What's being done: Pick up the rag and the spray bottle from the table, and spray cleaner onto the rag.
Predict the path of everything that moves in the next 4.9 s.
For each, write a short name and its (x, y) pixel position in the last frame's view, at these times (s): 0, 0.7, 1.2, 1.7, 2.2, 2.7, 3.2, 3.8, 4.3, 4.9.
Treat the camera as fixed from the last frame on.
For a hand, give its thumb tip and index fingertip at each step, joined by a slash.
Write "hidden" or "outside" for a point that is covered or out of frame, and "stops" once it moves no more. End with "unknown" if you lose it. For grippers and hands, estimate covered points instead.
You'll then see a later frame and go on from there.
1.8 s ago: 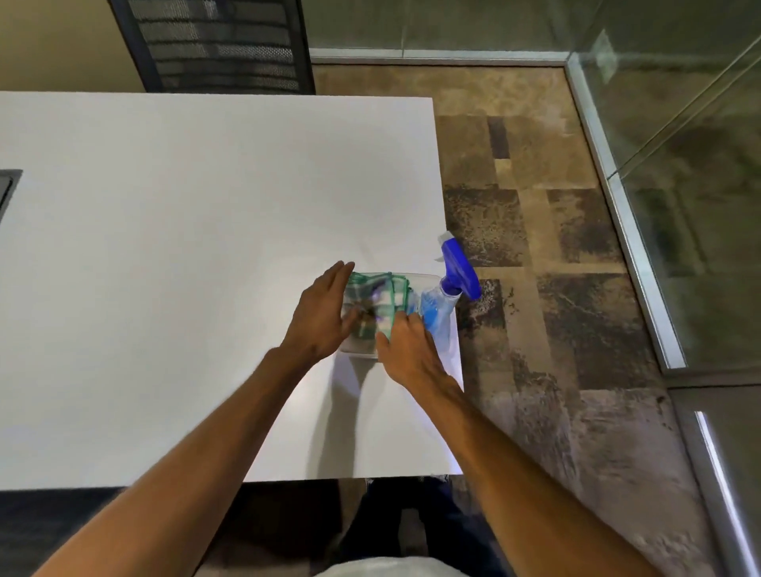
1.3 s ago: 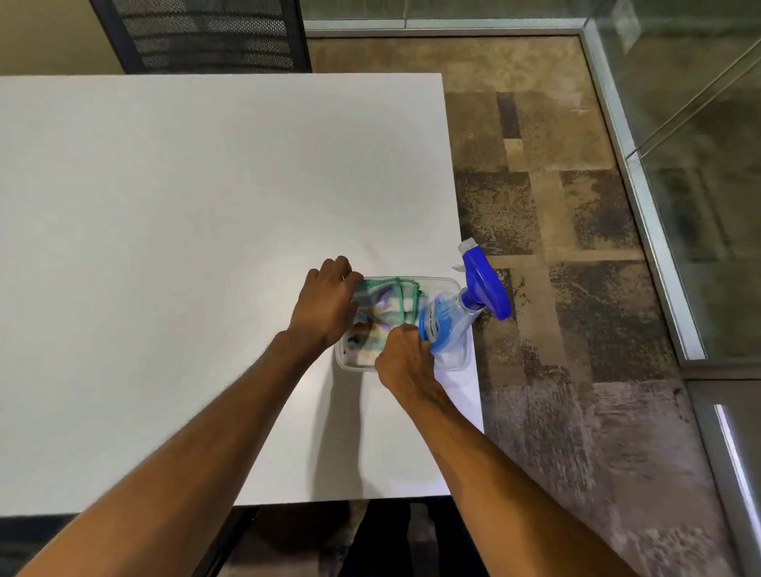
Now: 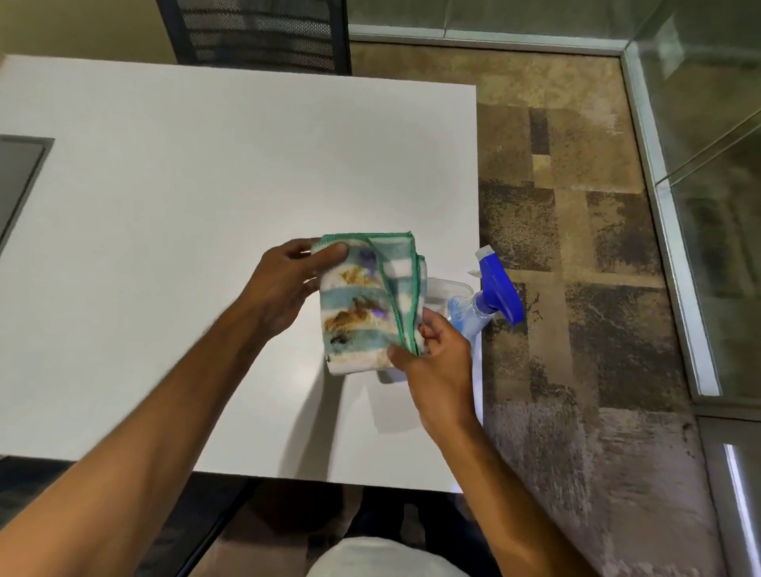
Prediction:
stained green-and-white striped rag: (371, 302) (337, 335) (353, 331) (352, 326) (356, 289) (381, 283) (382, 281) (380, 279) (393, 277) (328, 258)
spray bottle with blue trigger head: (474, 312) (474, 312) (472, 316) (471, 310) (478, 381) (460, 433) (459, 438) (482, 460) (510, 454) (489, 349)
left hand: (342, 251)/(339, 247) (311, 290)/(328, 294) (324, 310)/(336, 303) (323, 297)/(334, 290) (330, 262)/(338, 250) (358, 257)/(365, 243) (356, 256)/(369, 247) (337, 246)/(360, 238) (345, 238)/(371, 231) (272, 221)/(303, 217)
right hand: (388, 352)/(403, 315) (478, 369)/(481, 362) (461, 298)/(482, 262) (463, 263)/(467, 238) (440, 325)/(437, 318) (418, 344)/(424, 361) (404, 347)/(413, 368) (433, 376)/(443, 402) (465, 382)/(476, 406) (462, 320)/(491, 303)

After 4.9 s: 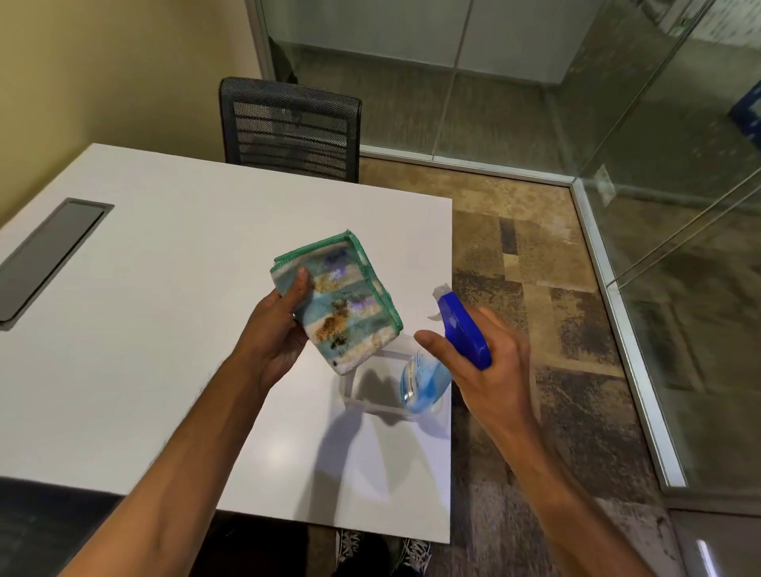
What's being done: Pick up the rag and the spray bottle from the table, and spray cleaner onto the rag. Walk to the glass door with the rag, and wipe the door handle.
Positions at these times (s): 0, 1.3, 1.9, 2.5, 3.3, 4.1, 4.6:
stained green-and-white striped rag: (337, 301) (340, 337) (350, 342) (375, 351) (655, 469) outside outside
left hand: (306, 270)/(321, 273) (312, 307)/(328, 310) (325, 319)/(329, 317) (344, 329)/(350, 319) (631, 411)/(602, 392) outside outside
right hand: (423, 336)/(441, 327) (423, 356)/(449, 329) (430, 368)/(467, 331) (443, 397)/(441, 379) (714, 550)/(700, 519) outside outside

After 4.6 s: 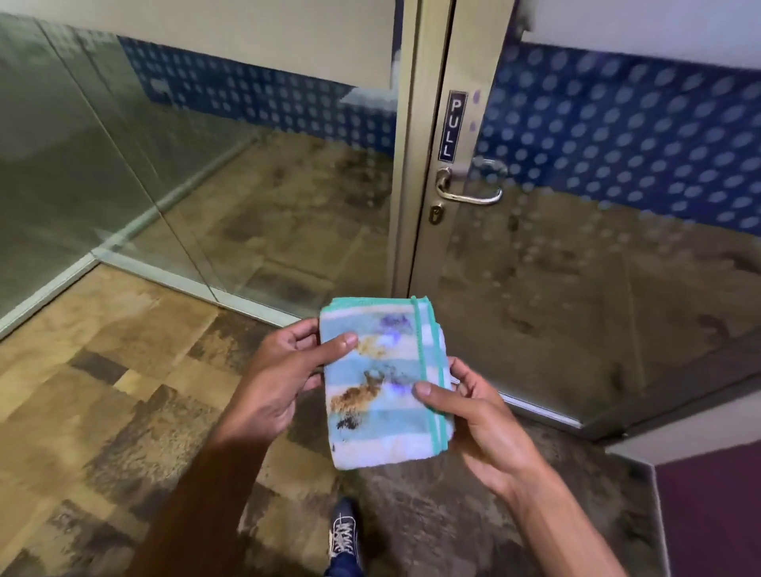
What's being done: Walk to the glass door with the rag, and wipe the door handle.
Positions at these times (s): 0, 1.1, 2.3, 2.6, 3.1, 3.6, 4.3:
stained green-and-white striped rag: (384, 381) (519, 163) (481, 115) (480, 141) (511, 105) (487, 101) (493, 150)
left hand: (351, 345)/(345, 325) (413, 146)/(402, 124) (436, 137)/(418, 88) (433, 136)/(419, 88) (433, 136)/(416, 88) (435, 136)/(420, 87) (438, 133)/(425, 84)
right hand: (414, 396)/(410, 367) (521, 168)/(539, 161) (472, 125)/(468, 115) (470, 151)/(462, 149) (504, 151)/(521, 102) (482, 112)/(471, 104) (480, 179)/(468, 154)

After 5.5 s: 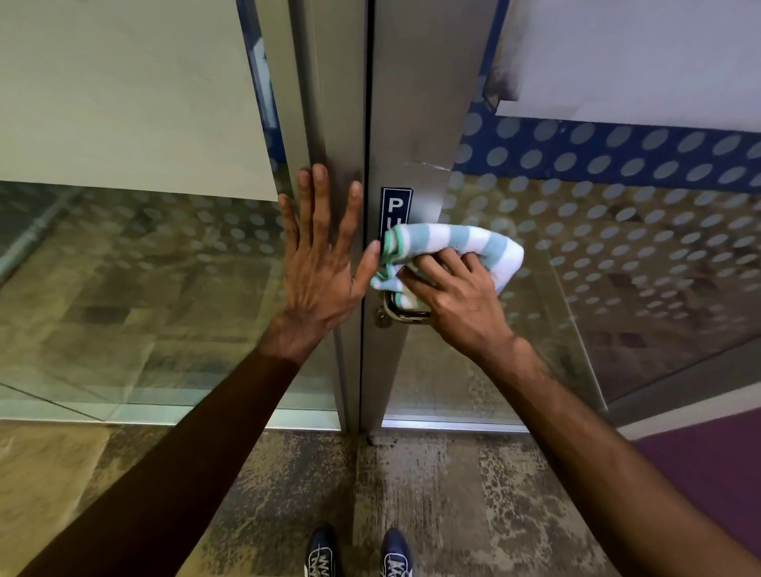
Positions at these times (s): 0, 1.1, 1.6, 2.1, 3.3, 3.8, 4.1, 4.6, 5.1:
stained green-and-white striped rag: (445, 259) (425, 304) (412, 309) (424, 305) (469, 311) (500, 315) (536, 339) (466, 323) (452, 321)
left hand: (374, 238)/(347, 181) (360, 244)/(332, 193) (365, 244)/(335, 190) (369, 234)/(340, 178) (380, 233)/(352, 179) (383, 233)/(353, 177) (386, 232)/(355, 178) (378, 234)/(347, 176) (382, 235)/(354, 180)
right hand: (422, 283)/(408, 265) (442, 339)/(410, 310) (376, 323)/(391, 320) (412, 317)/(406, 301) (460, 342)/(437, 331) (500, 344)/(463, 326) (522, 340)/(553, 309) (489, 295)/(480, 302) (456, 308)/(482, 310)

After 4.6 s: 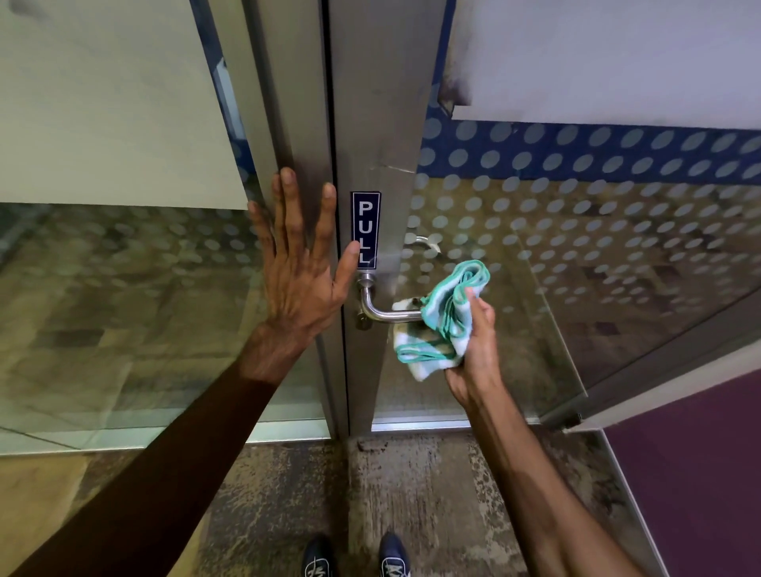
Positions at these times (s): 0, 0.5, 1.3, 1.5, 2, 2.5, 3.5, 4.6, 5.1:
stained green-and-white striped rag: (442, 319) (429, 318) (359, 332) (343, 335) (427, 379) (381, 324) (385, 308) (435, 310) (456, 307)
left hand: (352, 237)/(317, 182) (356, 238)/(324, 186) (341, 243)/(313, 190) (339, 244)/(311, 191) (336, 243)/(301, 190) (321, 247)/(283, 196) (335, 255)/(300, 204) (350, 238)/(321, 185) (352, 240)/(323, 188)
right hand: (462, 291)/(455, 298) (432, 304)/(457, 305) (359, 318)/(388, 327) (336, 322)/(365, 329) (442, 364)/(420, 344) (389, 363)/(373, 315) (388, 345)/(383, 334) (463, 320)/(440, 320) (481, 314)/(453, 312)

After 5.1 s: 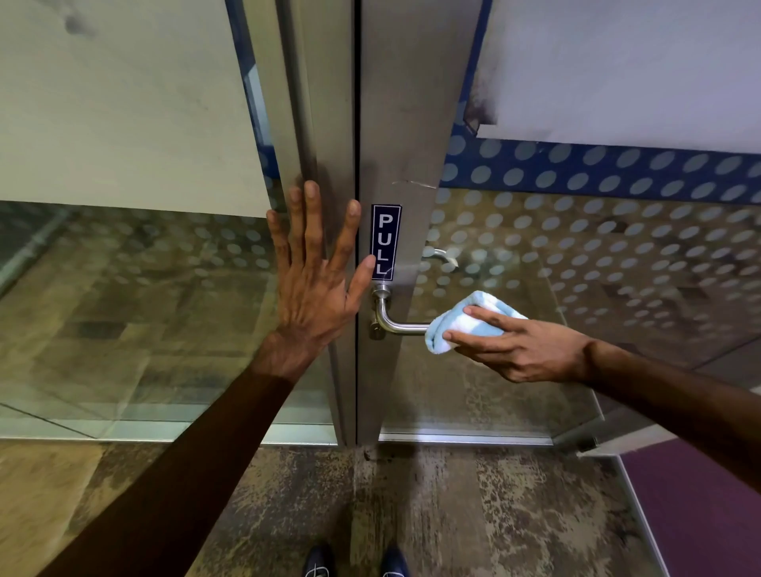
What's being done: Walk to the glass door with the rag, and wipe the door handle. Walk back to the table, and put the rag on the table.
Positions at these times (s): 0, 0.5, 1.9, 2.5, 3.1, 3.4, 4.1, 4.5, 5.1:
stained green-and-white striped rag: (471, 322) (499, 323) (491, 421) outside outside hidden hidden hidden hidden
left hand: (370, 252)/(344, 200) (373, 256)/(347, 201) (450, 439)/(425, 396) outside unknown
right hand: (497, 331)/(468, 327) (517, 346)/(490, 335) (548, 410)/(492, 382) outside/(295, 556) outside unknown

